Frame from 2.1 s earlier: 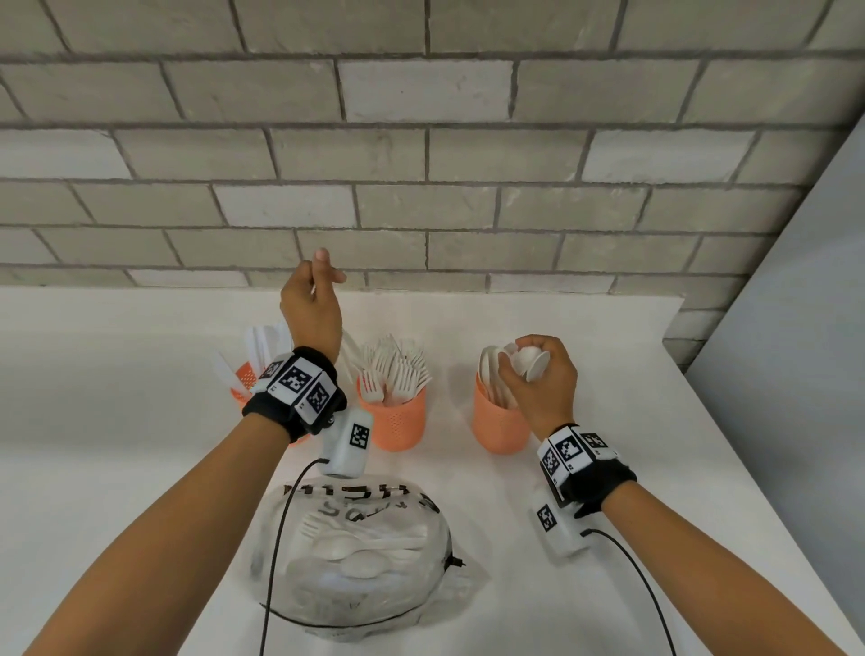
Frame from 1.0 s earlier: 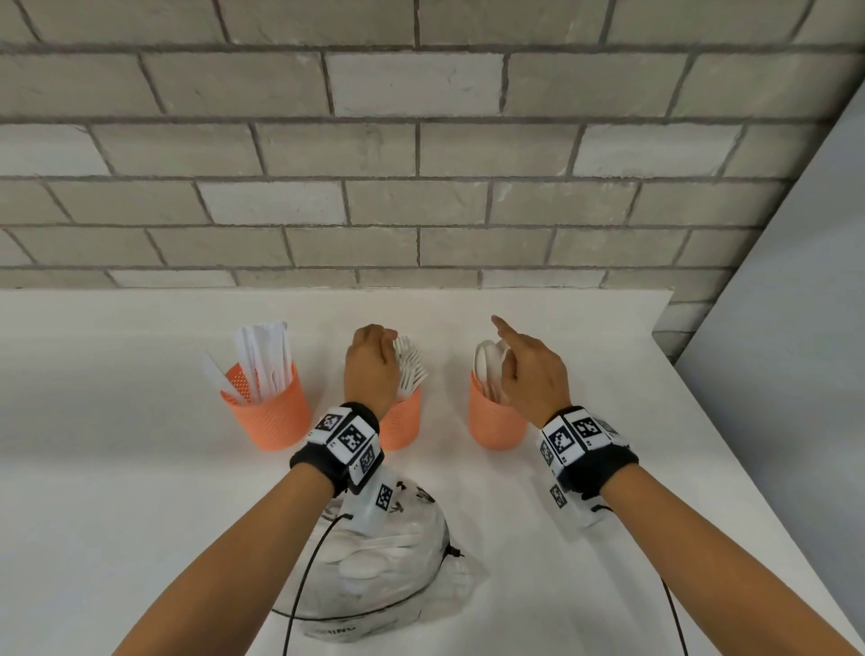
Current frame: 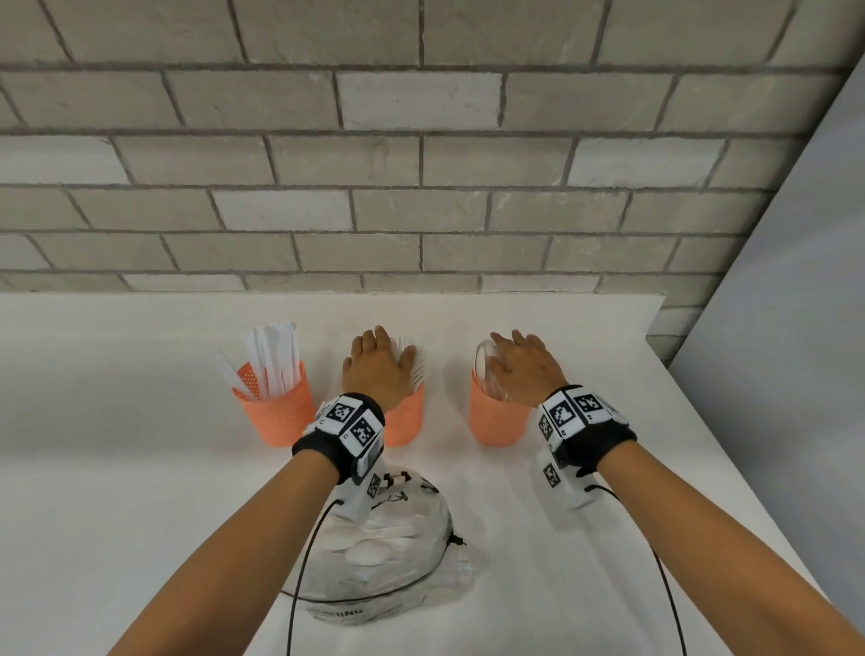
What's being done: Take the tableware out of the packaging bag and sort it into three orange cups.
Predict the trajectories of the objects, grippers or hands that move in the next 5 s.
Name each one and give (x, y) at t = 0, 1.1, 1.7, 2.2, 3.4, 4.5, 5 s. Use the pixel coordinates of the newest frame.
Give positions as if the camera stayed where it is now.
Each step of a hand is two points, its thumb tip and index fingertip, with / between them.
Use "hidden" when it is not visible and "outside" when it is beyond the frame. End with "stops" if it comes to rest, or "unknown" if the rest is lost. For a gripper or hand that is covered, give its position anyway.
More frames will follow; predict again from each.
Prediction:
clear plastic packaging bag: (378, 548) (346, 564) (345, 564) (350, 556) (353, 551) (366, 553) (366, 553)
bunch of white plastic cutlery: (370, 545) (359, 528) (348, 532) (345, 530) (379, 454) (389, 405) (398, 416)
left hand: (409, 348)/(375, 328) (314, 527)/(326, 502) (281, 540)/(317, 492) (278, 530)/(301, 495) (285, 513)/(284, 502) (379, 449)/(402, 451) (356, 359)/(365, 369)
right hand: (493, 361)/(498, 336) (376, 555)/(379, 505) (365, 573)/(370, 535) (361, 562)/(357, 523) (336, 445)/(349, 437) (351, 409)/(359, 406) (364, 416)/(367, 418)

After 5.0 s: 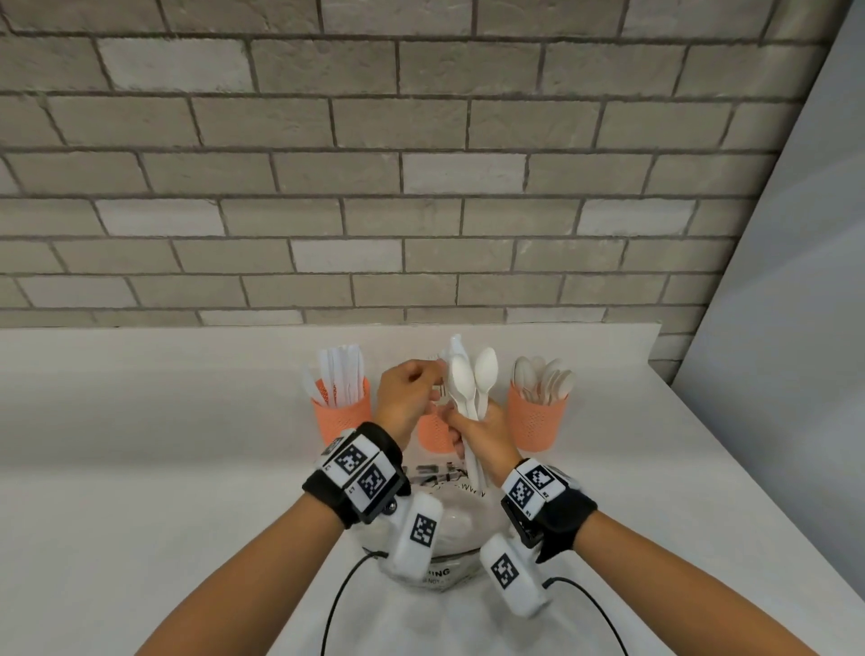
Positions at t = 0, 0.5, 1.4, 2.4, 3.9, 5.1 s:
bunch of white plastic cutlery: (470, 406) (473, 420) (474, 427) (480, 423) (466, 411) (465, 414)
white plastic knives: hidden (438, 386) (402, 353) (419, 387) (345, 360) hidden
left hand: (439, 360)/(445, 368) (423, 355)/(429, 367) (443, 362)/(438, 372) (445, 373)/(444, 393) (353, 335)/(350, 348) (430, 360)/(429, 382)
right hand: (441, 408)/(444, 409) (443, 411)/(442, 419) (441, 436)/(447, 440) (453, 410)/(452, 427) (445, 418)/(458, 427) (447, 402)/(439, 411)

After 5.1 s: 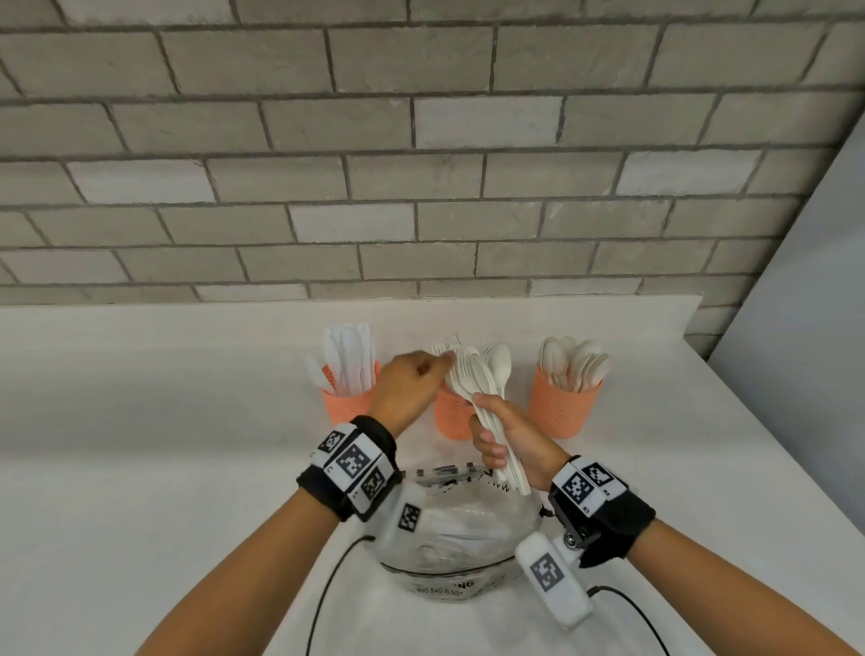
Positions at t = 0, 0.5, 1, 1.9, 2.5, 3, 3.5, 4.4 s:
bunch of white plastic cutlery: (491, 408) (492, 418) (540, 410) (559, 405) (556, 402) (587, 360) hidden hidden
white plastic forks: (473, 385) (472, 407) (406, 370) (456, 356) hidden hidden hidden hidden
left hand: (451, 348)/(449, 371) (460, 368)/(471, 390) (401, 328)/(410, 323) (438, 344)/(447, 332) (483, 340)/(455, 325) (475, 326)/(448, 306) unknown
right hand: (470, 395)/(461, 405) (473, 398)/(458, 426) (519, 395)/(496, 400) (549, 382)/(525, 408) (551, 381)/(526, 409) (548, 363)/(560, 383) unknown

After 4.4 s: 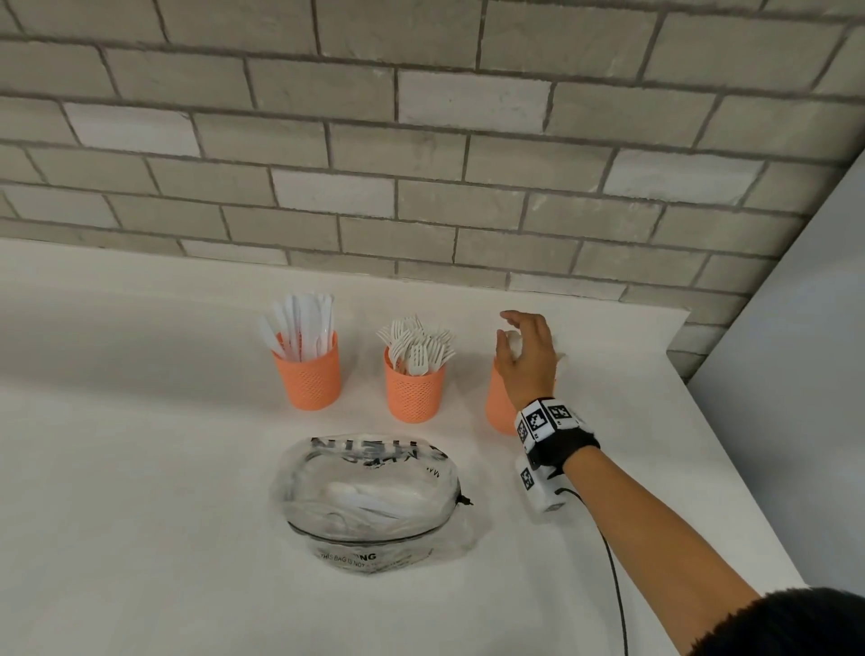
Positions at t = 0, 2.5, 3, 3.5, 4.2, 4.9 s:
bunch of white plastic cutlery: (373, 498) hidden (362, 504) (417, 415) (437, 369) (435, 391)

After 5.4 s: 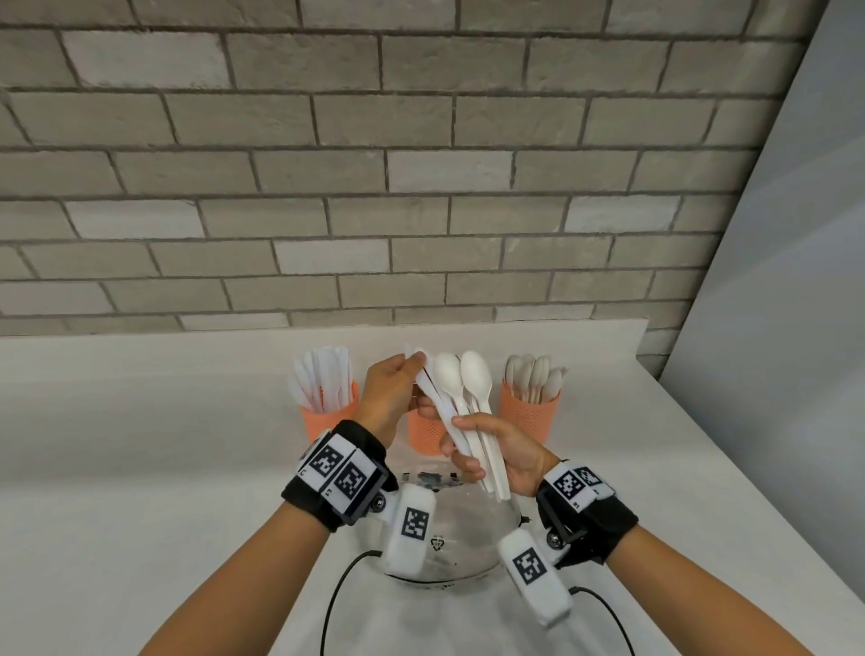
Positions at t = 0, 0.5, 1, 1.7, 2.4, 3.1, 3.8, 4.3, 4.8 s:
bunch of white plastic cutlery: (474, 417) (475, 418) (471, 415) (470, 418) (457, 394) (479, 432) (490, 411) (567, 377) (574, 330)
white plastic knives: (437, 396) (439, 390) (382, 347) (336, 372) hidden hidden hidden hidden hidden
white plastic fork: hidden hidden hidden hidden hidden (459, 397) (444, 383) (434, 373) (404, 327)
left hand: (421, 351)/(430, 370) (433, 371)/(440, 376) (357, 317)/(350, 308) (325, 359)/(327, 332) (396, 343)/(397, 344) (479, 384)/(467, 375) (478, 392)/(475, 379) (412, 330)/(428, 330) (383, 287)/(399, 290)
right hand: (446, 420)/(420, 413) (452, 418)/(424, 418) (446, 410)/(429, 413) (455, 398)/(435, 409) (455, 392)/(443, 397) (457, 420)/(462, 404) (495, 405)/(487, 426) (561, 350)/(560, 368) (550, 319)/(545, 344)

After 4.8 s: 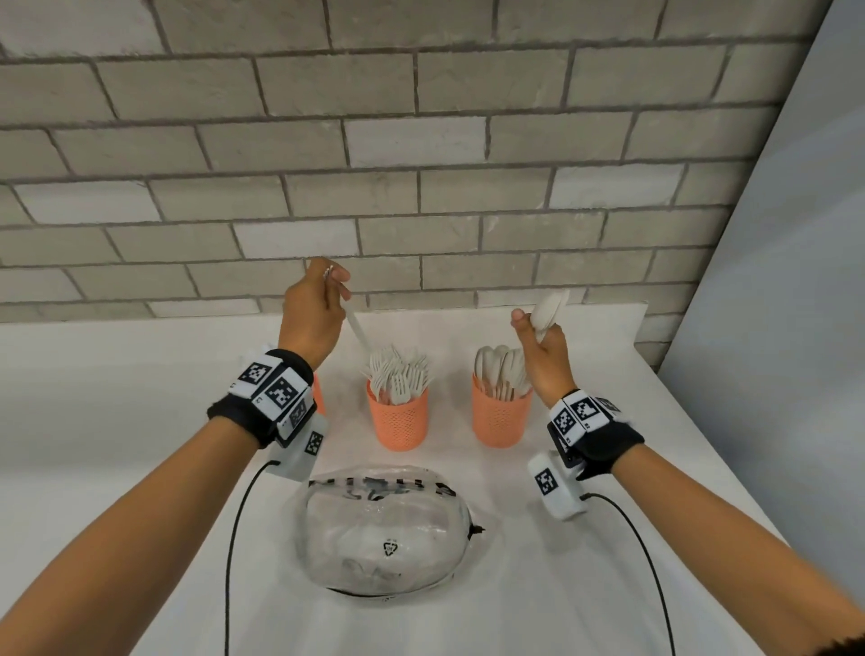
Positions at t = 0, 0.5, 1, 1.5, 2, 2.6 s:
bunch of white plastic cutlery: (543, 322) (522, 359) hidden hidden hidden hidden
left hand: (325, 276)/(345, 278) (338, 296)/(354, 298) (362, 312)/(377, 303) (371, 329)/(377, 325) (422, 370)/(387, 337) (428, 369)/(398, 338)
right hand: (516, 310)/(512, 337) (497, 359)/(511, 356) (498, 345)/(504, 316) (478, 363)/(488, 334) (469, 374)/(491, 345) (474, 367)/(483, 337)

